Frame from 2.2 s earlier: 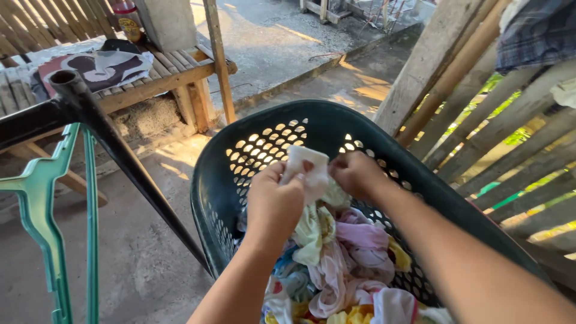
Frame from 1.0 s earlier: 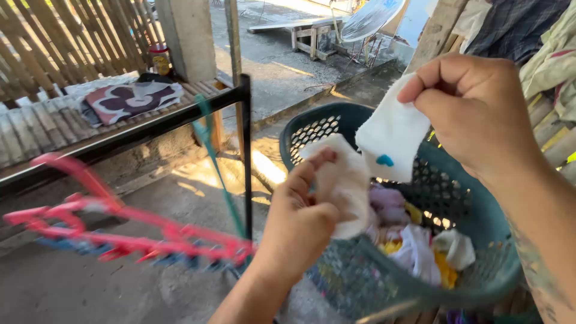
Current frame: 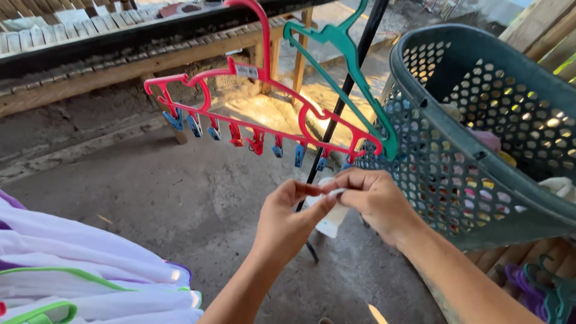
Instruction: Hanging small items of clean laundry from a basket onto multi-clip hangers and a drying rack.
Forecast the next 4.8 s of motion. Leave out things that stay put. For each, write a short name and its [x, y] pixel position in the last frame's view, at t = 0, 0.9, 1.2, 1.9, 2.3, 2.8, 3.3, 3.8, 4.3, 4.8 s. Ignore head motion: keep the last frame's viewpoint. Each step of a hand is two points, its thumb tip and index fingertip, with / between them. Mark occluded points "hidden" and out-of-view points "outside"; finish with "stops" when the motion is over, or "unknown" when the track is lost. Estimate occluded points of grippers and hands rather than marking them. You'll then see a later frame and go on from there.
white sock with brown heart: [329, 212] [318, 210] [316, 217] [320, 229] [334, 193] stops
white sock with green mark: [558, 187] [558, 187] [558, 187] [558, 187] [558, 187] [558, 187] [558, 187] [551, 185] [552, 57] [534, 43]
red multi-clip hanger: [256, 108] [248, 105] [253, 108] [233, 113] [253, 97] stops
left hand: [333, 198]/[317, 195] [317, 184]/[318, 181] [315, 189]/[313, 186] [317, 186]/[308, 185] [353, 194]/[346, 188] outside [553, 136]/[545, 135] [542, 114]/[540, 112] [508, 78]/[500, 81] [498, 36]/[492, 51]
right hand: [339, 196]/[326, 191] [329, 161]/[328, 157] [340, 177]/[335, 166] [338, 175]/[335, 176] [373, 189]/[370, 180] [571, 161]/[570, 173] [529, 169]/[533, 168] [538, 187]/[529, 183] [522, 65]/[514, 67] [477, 123]/[465, 126]

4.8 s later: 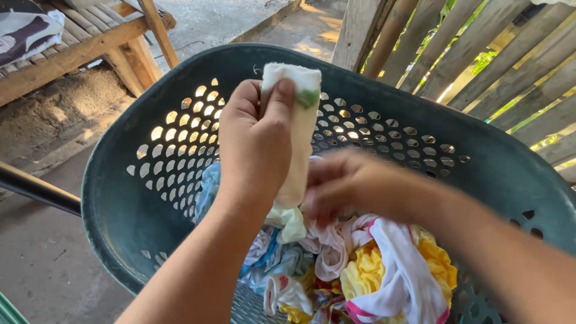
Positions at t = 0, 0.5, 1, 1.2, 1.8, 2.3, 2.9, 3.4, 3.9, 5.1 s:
white sock with green mark: [295, 131] [308, 151] [262, 323] hidden hidden hidden outside outside hidden outside
white sock with red mark: [286, 293] [319, 276] [417, 211] outside hidden hidden outside outside outside outside
left hand: [284, 82]/[289, 102] [306, 114]/[299, 113] [294, 162]/[307, 171] [280, 279]/[303, 270] outside outside outside outside outside outside
right hand: [311, 206]/[305, 204] [308, 267]/[303, 256] [456, 126]/[432, 131] [387, 196]/[392, 196] outside outside outside outside outside outside

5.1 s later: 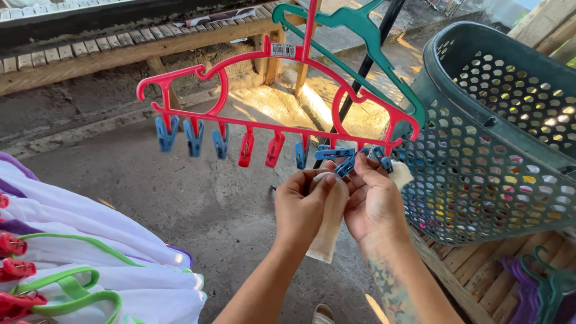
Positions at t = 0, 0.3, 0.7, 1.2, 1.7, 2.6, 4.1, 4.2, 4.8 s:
white sock with green mark: [328, 223] [331, 222] [343, 215] hidden hidden hidden hidden hidden hidden
white sock with red mark: [329, 216] [333, 215] [344, 209] hidden hidden hidden hidden hidden hidden
red multi-clip hanger: [279, 95] [277, 98] [282, 98] [295, 88] [295, 88] hidden hidden hidden hidden
left hand: [330, 178]/[329, 175] [330, 173]/[331, 171] [338, 164]/[337, 164] [366, 180]/[375, 171] [569, 88]/outside [504, 90]/[499, 91] [498, 75]/[489, 77] [497, 73]/[488, 75] [493, 61]/[487, 63]
right hand: [362, 156]/[358, 158] [362, 158]/[365, 157] [365, 156]/[366, 154] [366, 171]/[354, 184] outside/[574, 104] [496, 132]/[494, 135] [441, 183]/[416, 177] [436, 172]/[410, 157] [447, 159]/[432, 150]

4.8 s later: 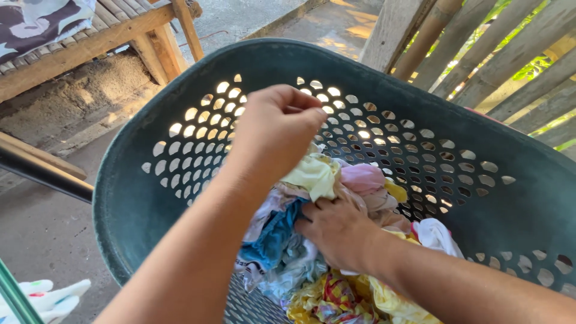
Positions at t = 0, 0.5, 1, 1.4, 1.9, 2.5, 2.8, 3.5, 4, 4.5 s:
small cream-white sock: hidden hidden hidden hidden hidden [268, 110] [269, 106] [258, 99] [300, 121] [310, 147]
pale green garment: [312, 176] [312, 176] [300, 210] [297, 218] [295, 226] [295, 226] [300, 236] [313, 239] [331, 244] [331, 244]
pale lavender garment: [268, 212] [264, 218] [270, 255] [358, 188] [342, 179] [315, 164] [294, 153] [294, 153] [294, 153] hidden
left hand: [318, 113]/[318, 111] [310, 103]/[307, 103] [314, 106]/[312, 105] [318, 71]/[330, 115] [299, 169]/[299, 168] [271, 79]/[263, 101] [254, 78]/[265, 101] [258, 67]/[253, 82] [285, 89]/[278, 90] [289, 107]/[306, 94]
right hand: [321, 242]/[303, 227] [326, 236]/[322, 227] [325, 308]/[319, 292] [350, 158]/[326, 159] [305, 170]/[301, 162] [280, 158]/[285, 151] [243, 243]/[255, 212] [355, 297]/[349, 278] [253, 211]/[244, 204] [307, 137]/[310, 125]

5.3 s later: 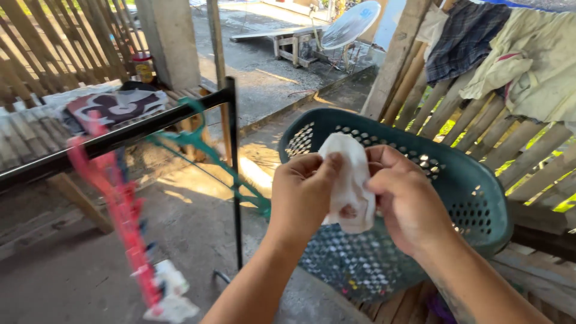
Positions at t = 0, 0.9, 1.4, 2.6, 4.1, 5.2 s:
small cream-white sock: [347, 183] outside outside outside hidden hidden
red multi-clip hanger: [117, 212] [117, 212] [117, 212] [85, 252] hidden hidden
left hand: [339, 155]/[341, 177] outside/[59, 312] [82, 314]/[95, 300] [153, 296]/[154, 288] [386, 155]/[388, 153] [340, 142]/[338, 143]
right hand: [367, 180]/[356, 160] [115, 312]/[106, 309] [132, 266]/[162, 258] [166, 264]/[162, 273] [411, 162]/[405, 169] [343, 184]/[341, 186]

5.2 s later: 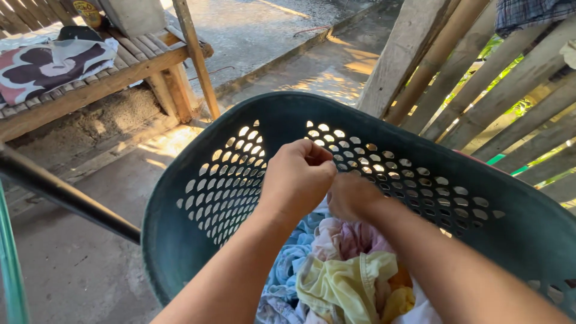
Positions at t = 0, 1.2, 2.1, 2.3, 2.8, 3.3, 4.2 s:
right hand: [335, 207]/[333, 207] outside unknown

